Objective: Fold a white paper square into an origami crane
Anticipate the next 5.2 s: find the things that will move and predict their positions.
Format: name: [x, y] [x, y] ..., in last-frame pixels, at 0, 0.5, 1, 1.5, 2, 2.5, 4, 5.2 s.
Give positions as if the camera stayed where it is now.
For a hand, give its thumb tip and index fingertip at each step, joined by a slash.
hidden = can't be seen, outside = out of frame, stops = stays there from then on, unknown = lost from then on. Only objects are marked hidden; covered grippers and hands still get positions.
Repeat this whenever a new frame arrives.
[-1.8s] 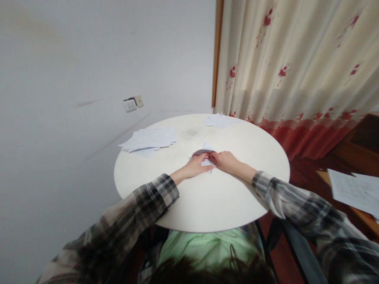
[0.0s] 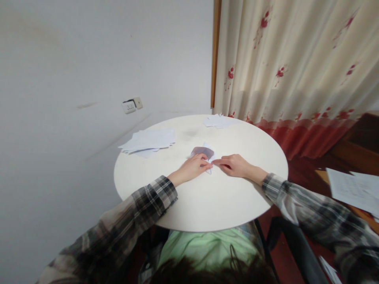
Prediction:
left hand: [212, 166]/[212, 168] [213, 166]/[212, 170] [212, 166]/[212, 169] [212, 165]/[212, 168] [211, 164]/[212, 168] [215, 170]/[214, 175] [216, 159]/[212, 162] [212, 162]/[214, 160]
right hand: [222, 166]/[214, 163] [220, 164]/[216, 161] [220, 167]/[212, 163] [221, 171]/[213, 169] [223, 177]/[211, 177] [216, 164]/[222, 160] [211, 166]/[218, 161] [214, 162]/[217, 160]

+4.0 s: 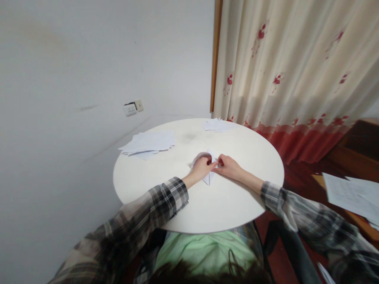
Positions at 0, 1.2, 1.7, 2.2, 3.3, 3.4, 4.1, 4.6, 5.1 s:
left hand: [217, 162]/[213, 165] [213, 165]/[215, 164] [214, 170]/[212, 163] [212, 165]/[213, 164] [211, 165]/[212, 164] [211, 165]/[212, 163] [213, 163]/[211, 163] [213, 160]/[211, 159] [213, 157]/[211, 157]

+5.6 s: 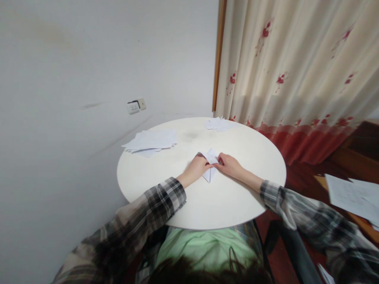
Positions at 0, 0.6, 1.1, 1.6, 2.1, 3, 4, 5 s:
left hand: [213, 166]/[213, 164] [213, 165]/[214, 162] [213, 166]/[215, 162] [212, 160]/[205, 155] [218, 159]/[220, 155] [218, 155]/[219, 152] [214, 158]/[215, 158] [218, 172]/[221, 171]
right hand: [214, 165]/[218, 162] [214, 163]/[218, 163] [215, 164]/[218, 161] [218, 164]/[221, 160] [216, 168]/[220, 163] [214, 168]/[218, 164] [214, 167]/[211, 156] [214, 165]/[213, 153]

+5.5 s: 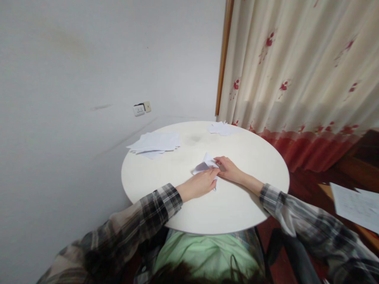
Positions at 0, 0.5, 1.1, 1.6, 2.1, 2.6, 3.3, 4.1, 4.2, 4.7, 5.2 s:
left hand: [215, 181]/[221, 175] [216, 185]/[221, 177] [217, 187]/[221, 178] [216, 185]/[221, 178] [213, 171]/[215, 168] [211, 170]/[212, 168] [210, 169]/[213, 167] [210, 168]/[215, 170] [210, 168]/[215, 170] [210, 173]/[208, 171] [213, 178]/[216, 180]
right hand: [216, 172]/[213, 161] [219, 171]/[217, 164] [218, 168]/[219, 167] [214, 169]/[220, 168] [212, 172]/[219, 168] [210, 171]/[216, 169] [209, 172]/[215, 169] [212, 169]/[216, 168] [212, 170]/[216, 167] [214, 170]/[218, 168] [215, 168]/[218, 165]

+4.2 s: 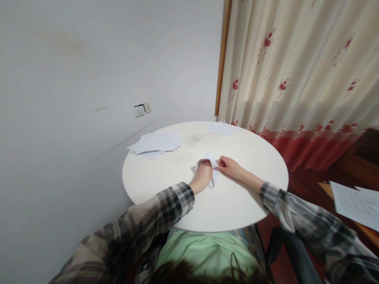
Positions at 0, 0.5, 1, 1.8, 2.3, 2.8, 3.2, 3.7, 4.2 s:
left hand: [214, 167]/[218, 169] [214, 172]/[212, 170] [217, 177]/[220, 178] [222, 167]/[220, 152] [225, 163]/[227, 162] [222, 165]/[223, 166] [219, 159]/[216, 165] [215, 154]/[213, 159] [216, 156]/[215, 157]

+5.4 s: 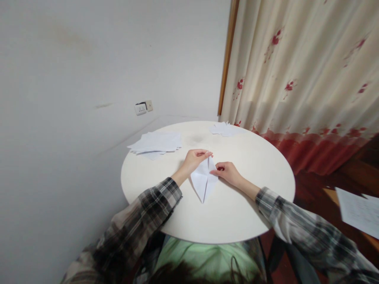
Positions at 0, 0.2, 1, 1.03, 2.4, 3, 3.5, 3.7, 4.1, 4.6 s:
left hand: [213, 154]/[212, 155] [214, 159]/[211, 160] [213, 159]/[207, 163] [213, 159]/[207, 162] [213, 161]/[210, 160] [213, 167]/[209, 166] stops

